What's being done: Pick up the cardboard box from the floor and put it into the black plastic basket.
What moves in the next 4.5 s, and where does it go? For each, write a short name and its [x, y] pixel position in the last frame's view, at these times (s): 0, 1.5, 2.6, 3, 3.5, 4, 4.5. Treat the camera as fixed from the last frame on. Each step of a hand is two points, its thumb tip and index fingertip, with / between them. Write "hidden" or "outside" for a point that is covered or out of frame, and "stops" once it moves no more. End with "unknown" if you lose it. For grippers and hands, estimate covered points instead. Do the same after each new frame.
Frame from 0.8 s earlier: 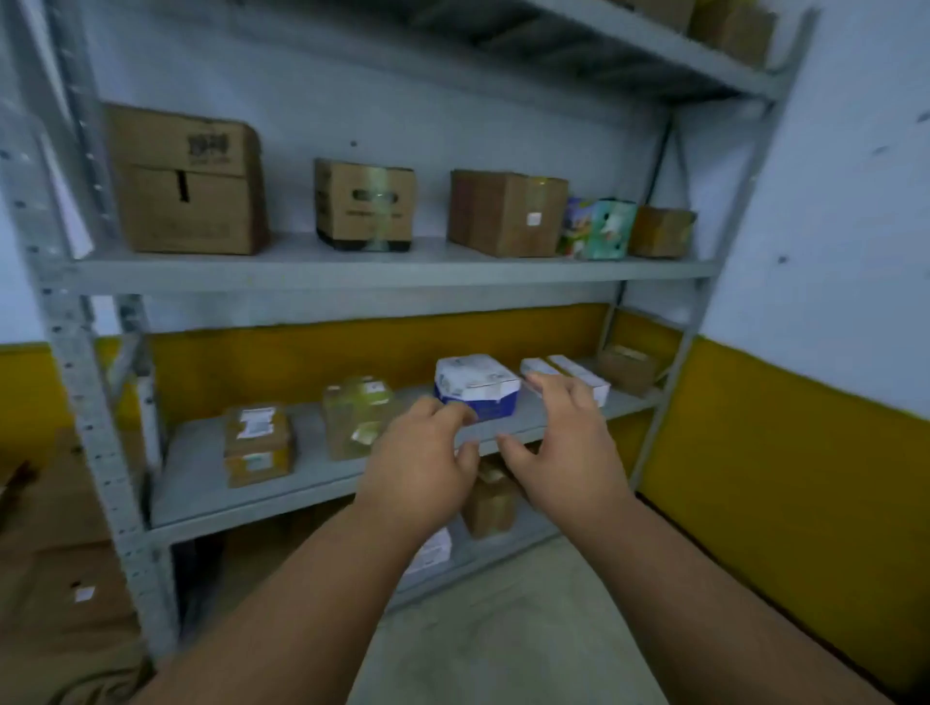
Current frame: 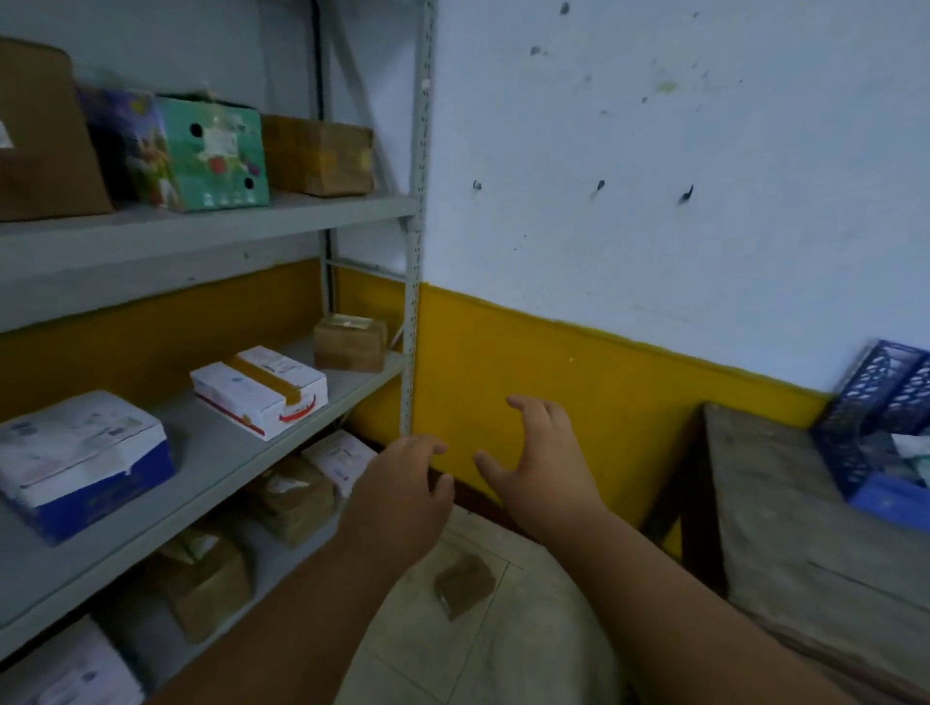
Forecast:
small cardboard box with shipping label: [464, 584] [464, 584] [501, 408] [513, 272] [511, 159] [450, 151] [398, 216]
left hand: [446, 462]/[445, 441] [459, 535]/[465, 519] [494, 380]/[496, 372] [492, 239]/[495, 226] [494, 118]/[486, 99] [436, 112]/[408, 94] [370, 166]/[312, 125]
right hand: [474, 450]/[508, 390] [473, 547]/[486, 547] [509, 398]/[523, 390] [519, 244]/[542, 227] [531, 117]/[541, 112] [466, 108]/[461, 101] [391, 160]/[383, 157]

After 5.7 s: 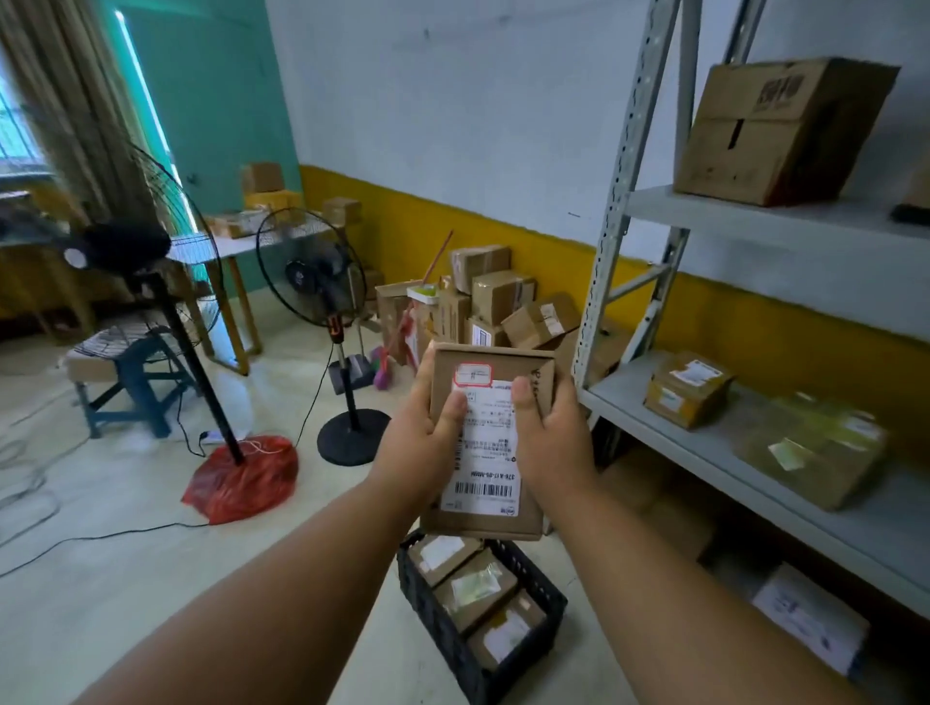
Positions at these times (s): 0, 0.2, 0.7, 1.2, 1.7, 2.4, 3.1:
small cardboard box with shipping label: [487, 442] [508, 401] [536, 393] [553, 403] [525, 540] [501, 617] [501, 623]
left hand: [460, 386]/[432, 338] [486, 359]/[456, 318] [528, 365]/[522, 337] [544, 384]/[548, 389] [514, 523]/[517, 530] [500, 597]/[500, 599] [493, 605]/[491, 610]
right hand: [518, 379]/[522, 370] [532, 350]/[540, 347] [564, 364]/[579, 367] [576, 396]/[591, 401] [545, 540]/[554, 547] [505, 616]/[531, 611] [481, 615]/[505, 604]

